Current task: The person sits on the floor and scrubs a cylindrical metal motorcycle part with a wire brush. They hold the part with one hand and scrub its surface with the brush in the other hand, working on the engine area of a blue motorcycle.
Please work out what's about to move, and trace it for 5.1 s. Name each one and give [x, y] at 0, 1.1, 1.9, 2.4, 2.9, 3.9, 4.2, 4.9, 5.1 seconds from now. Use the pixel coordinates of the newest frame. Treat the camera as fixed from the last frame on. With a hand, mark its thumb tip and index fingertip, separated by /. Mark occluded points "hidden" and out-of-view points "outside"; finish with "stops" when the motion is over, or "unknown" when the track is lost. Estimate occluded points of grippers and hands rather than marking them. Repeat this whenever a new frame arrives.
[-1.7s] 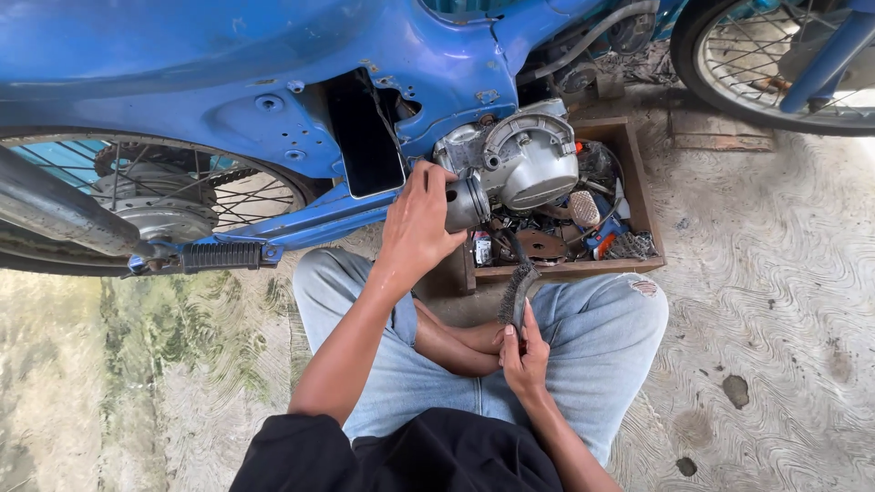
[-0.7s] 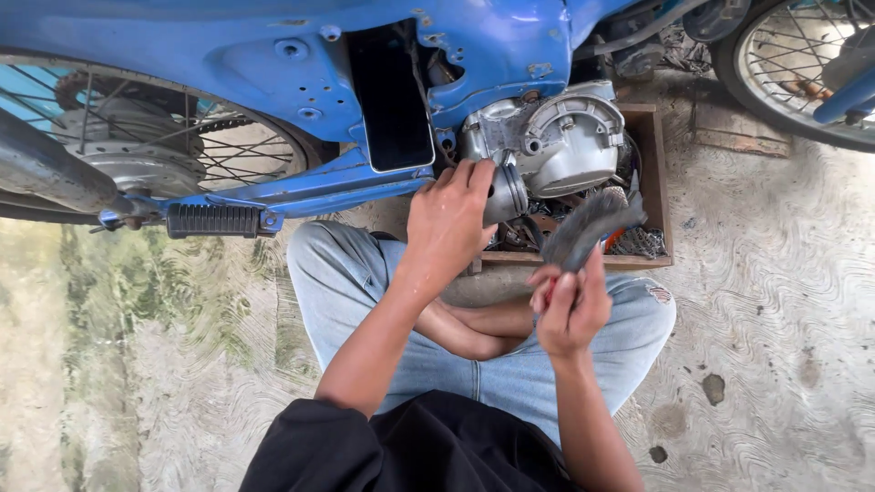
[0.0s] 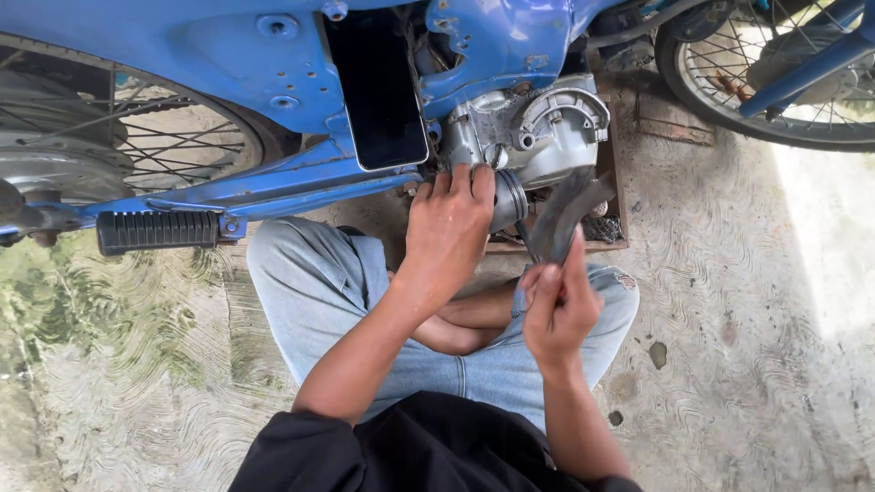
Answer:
cylindrical metal piston: [505, 202] [488, 210] [485, 213] [484, 206] [496, 198] [504, 191] [505, 192] stops
wire brush with red handle: [561, 221] [519, 282] [537, 271] [537, 265] [541, 273] [567, 204] [572, 211] [537, 235] [569, 242]
left hand: [468, 201]/[476, 165] [486, 231]/[482, 177] [495, 233]/[470, 189] [494, 231]/[468, 183] [504, 220]/[487, 165] [486, 226]/[471, 179] [491, 230]/[474, 173] [489, 231]/[484, 173] [493, 229]/[483, 172]
right hand: [553, 264]/[574, 223] [512, 311]/[525, 284] [527, 301]/[545, 273] [530, 296]/[549, 266] [533, 307]/[551, 278] [556, 246]/[573, 213] [560, 249]/[567, 218] [539, 270]/[536, 243] [559, 280]/[559, 249]

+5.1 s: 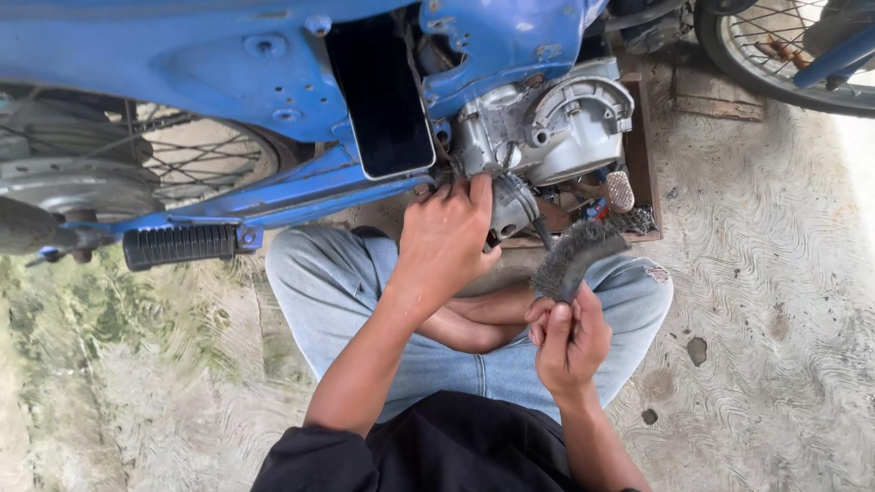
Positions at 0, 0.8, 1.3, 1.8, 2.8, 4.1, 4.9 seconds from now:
wire brush with red handle: [573, 261] [555, 226] [584, 244] [555, 226] [532, 244] [557, 214] [549, 220]
right hand: [561, 304]/[562, 268] [562, 268]/[556, 234] [572, 286]/[576, 247] [552, 266]/[547, 235] [527, 278]/[521, 258] [550, 250]/[555, 217] [546, 256]/[544, 227]

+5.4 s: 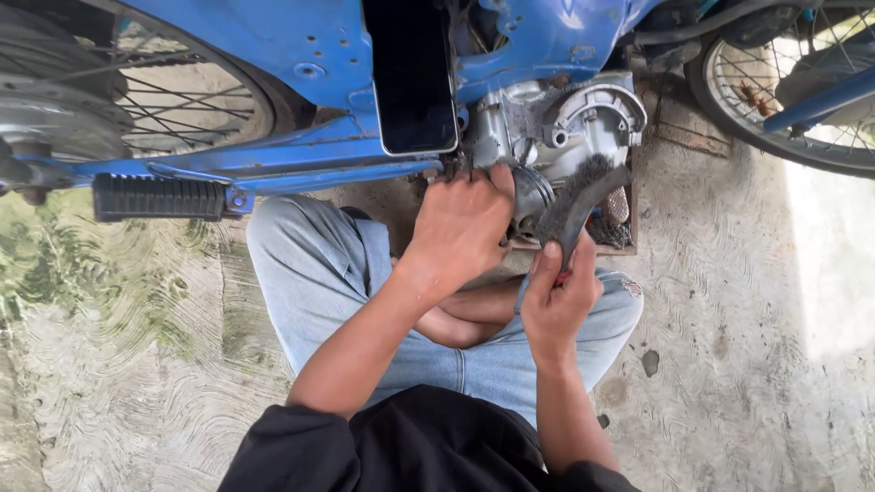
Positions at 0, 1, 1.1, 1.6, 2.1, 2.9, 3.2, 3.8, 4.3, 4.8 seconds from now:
wire brush with red handle: [574, 209] [559, 219] [531, 248] [533, 254] [562, 249] [564, 238] [563, 228] [548, 240] [548, 219] [563, 203]
left hand: [502, 240]/[488, 188] [498, 240]/[485, 180] [492, 244]/[484, 184] [490, 242]/[483, 183] [482, 232]/[502, 161] [513, 242]/[510, 168] [527, 215]/[495, 169] [479, 181]/[483, 174] [476, 183]/[479, 169] [481, 194]/[481, 173]
right hand: [560, 242]/[554, 220] [546, 250]/[542, 238] [519, 282]/[524, 267] [526, 282]/[524, 267] [554, 302]/[569, 272] [557, 288]/[573, 257] [557, 278]/[573, 248] [539, 292]/[562, 255] [540, 270]/[565, 227] [549, 257]/[576, 214]

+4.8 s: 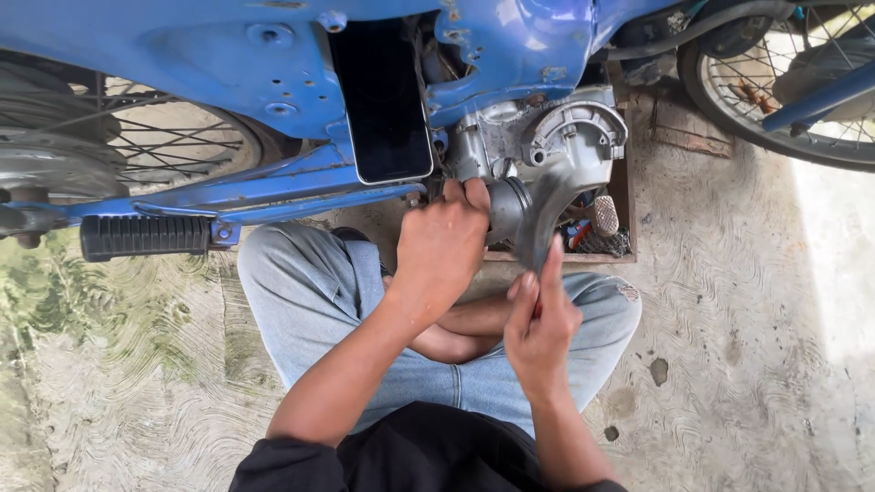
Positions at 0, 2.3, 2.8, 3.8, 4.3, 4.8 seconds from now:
cylindrical metal piston: [506, 209] [488, 213] [492, 212] [484, 241] [479, 229] [475, 230]
wire brush with red handle: [541, 223] hidden hidden [524, 261] [505, 227] [502, 209]
left hand: [463, 215]/[462, 195] [457, 215]/[462, 201] [455, 219]/[468, 195] [470, 271]/[448, 240] [459, 256]/[448, 215] [458, 261]/[446, 196]

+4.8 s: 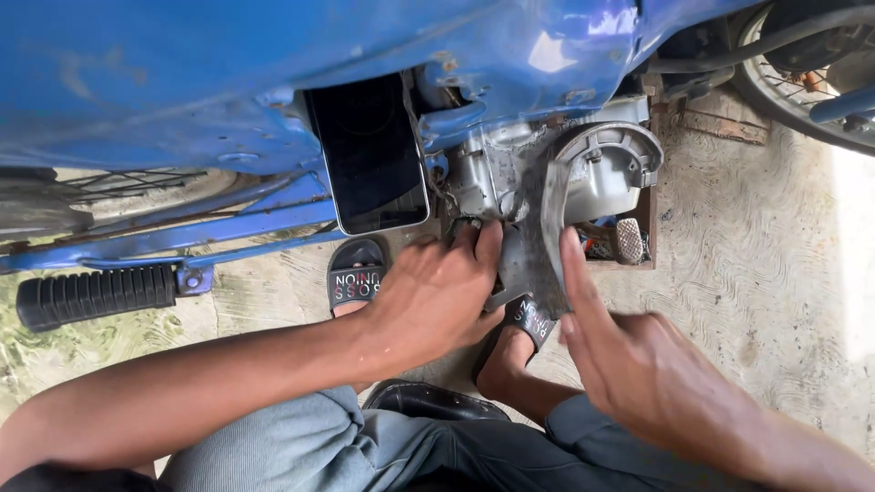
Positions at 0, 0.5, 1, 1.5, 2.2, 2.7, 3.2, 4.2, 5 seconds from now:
wire brush with red handle: [547, 239] [559, 263] [557, 255] [569, 276] [534, 303] [535, 272] [549, 298] [581, 260] [556, 251]
left hand: [490, 297]/[477, 220] [497, 310]/[481, 236] [495, 309]/[476, 238] [485, 316]/[482, 228] stops
right hand: [568, 343]/[571, 244] [598, 353]/[583, 256] [593, 332]/[584, 244] [622, 346]/[604, 247] [584, 304]/[566, 275] [601, 271]/[580, 254] [611, 293]/[589, 267] [626, 277]/[610, 248] [590, 306]/[579, 304]

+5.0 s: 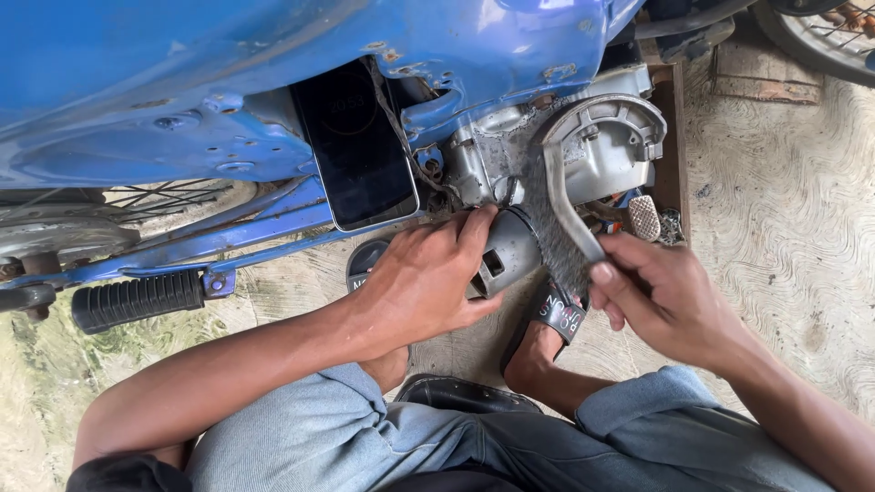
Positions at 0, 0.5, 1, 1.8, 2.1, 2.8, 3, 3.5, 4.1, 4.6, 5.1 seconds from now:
wire brush with red handle: [563, 223] [566, 218] [563, 211] [576, 209] [570, 214] [573, 212] [573, 215] [563, 214] [549, 217] [555, 232] [546, 213]
left hand: [495, 290]/[484, 205] [491, 291]/[485, 207] [489, 288]/[483, 209] [486, 290]/[487, 202] [486, 291]/[488, 204] [489, 290]/[488, 206] [492, 291]/[489, 204] [480, 292]/[489, 203] [469, 261]/[489, 213] [469, 256]/[490, 208] [484, 287]/[490, 203]
right hand: [600, 278]/[588, 276] [597, 268]/[586, 263] [593, 256]/[576, 255] [600, 258]/[589, 257] [599, 264]/[589, 264] [594, 267]/[594, 268] [591, 274]/[599, 273] [589, 273]/[576, 190] [582, 288]/[566, 197] [604, 303]/[589, 214] [582, 279]/[578, 191]

